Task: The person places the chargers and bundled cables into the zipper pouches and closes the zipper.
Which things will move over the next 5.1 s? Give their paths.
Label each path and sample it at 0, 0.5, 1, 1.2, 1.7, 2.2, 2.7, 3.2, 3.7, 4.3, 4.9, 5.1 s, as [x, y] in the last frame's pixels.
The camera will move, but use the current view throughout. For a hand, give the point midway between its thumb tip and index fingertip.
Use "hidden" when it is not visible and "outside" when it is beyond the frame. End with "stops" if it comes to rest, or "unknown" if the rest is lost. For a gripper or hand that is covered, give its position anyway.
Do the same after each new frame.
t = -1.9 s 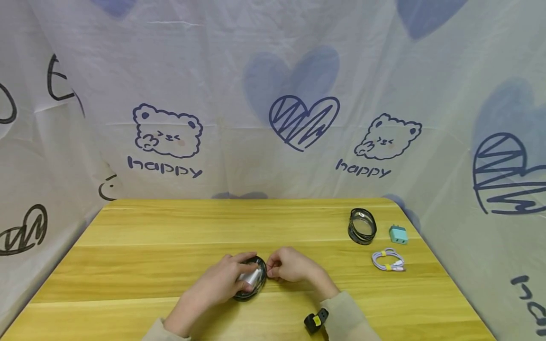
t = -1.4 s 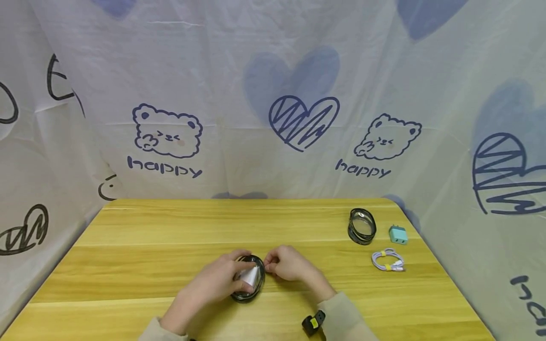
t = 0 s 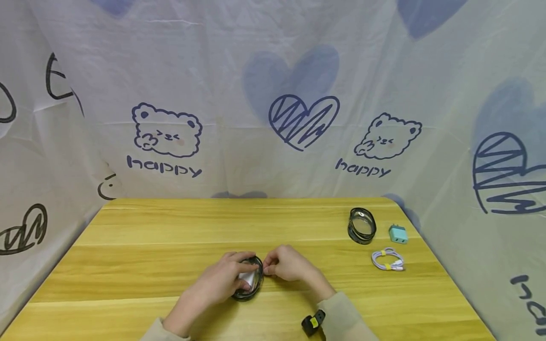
black oval zipper pouch with white charger inside: [247, 278] [247, 279] [245, 277] [245, 276] [245, 276] [228, 262] [205, 241] [196, 228] stops
left hand: [254, 272] [254, 272] [247, 261] [241, 262] [240, 269] [222, 257] [200, 240] [190, 229] [190, 225] [218, 212] [280, 221] [296, 224]
right hand: [264, 266] [263, 266] [259, 263] [256, 265] [252, 266] [236, 253] [216, 234] [205, 222] [208, 221] [252, 212] [320, 215] [340, 217]

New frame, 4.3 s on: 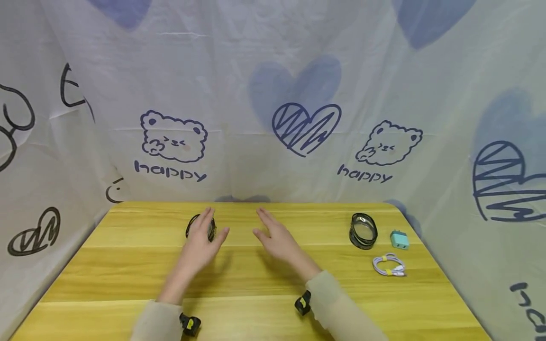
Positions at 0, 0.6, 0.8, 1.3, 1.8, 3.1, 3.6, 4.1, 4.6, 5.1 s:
empty black oval zipper pouch with clear lid: [363, 230] [363, 230] [363, 230] [363, 230] [363, 230] [339, 241] [316, 247] [292, 255] [269, 269] [261, 278]
left hand: [222, 215] [283, 225] [298, 228] [327, 225] [347, 231] [330, 239] [308, 244] [285, 253] [266, 261] [264, 267]
right hand: [255, 216] [321, 219] [341, 221] [364, 220] [364, 219] [344, 230] [321, 236] [298, 244] [275, 256] [267, 260]

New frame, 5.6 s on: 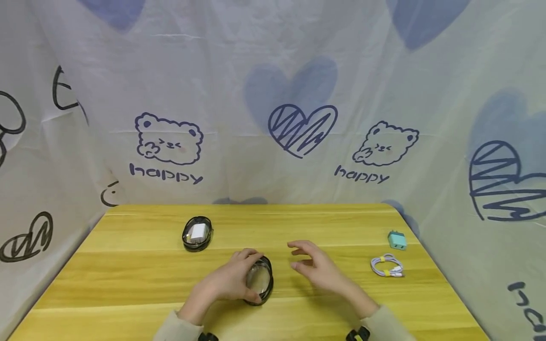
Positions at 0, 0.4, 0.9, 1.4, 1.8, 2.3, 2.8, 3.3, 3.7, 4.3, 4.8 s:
coiled lavender cable with yellow ties: [387, 266] [387, 266] [387, 266] [385, 266] [383, 268] [378, 276] [375, 277] [360, 271] [340, 262] [305, 250] [284, 253]
right hand: [287, 249] [324, 240] [363, 247] [376, 254] [374, 258] [371, 263] [370, 266] [358, 260] [338, 250] [307, 241] [286, 244]

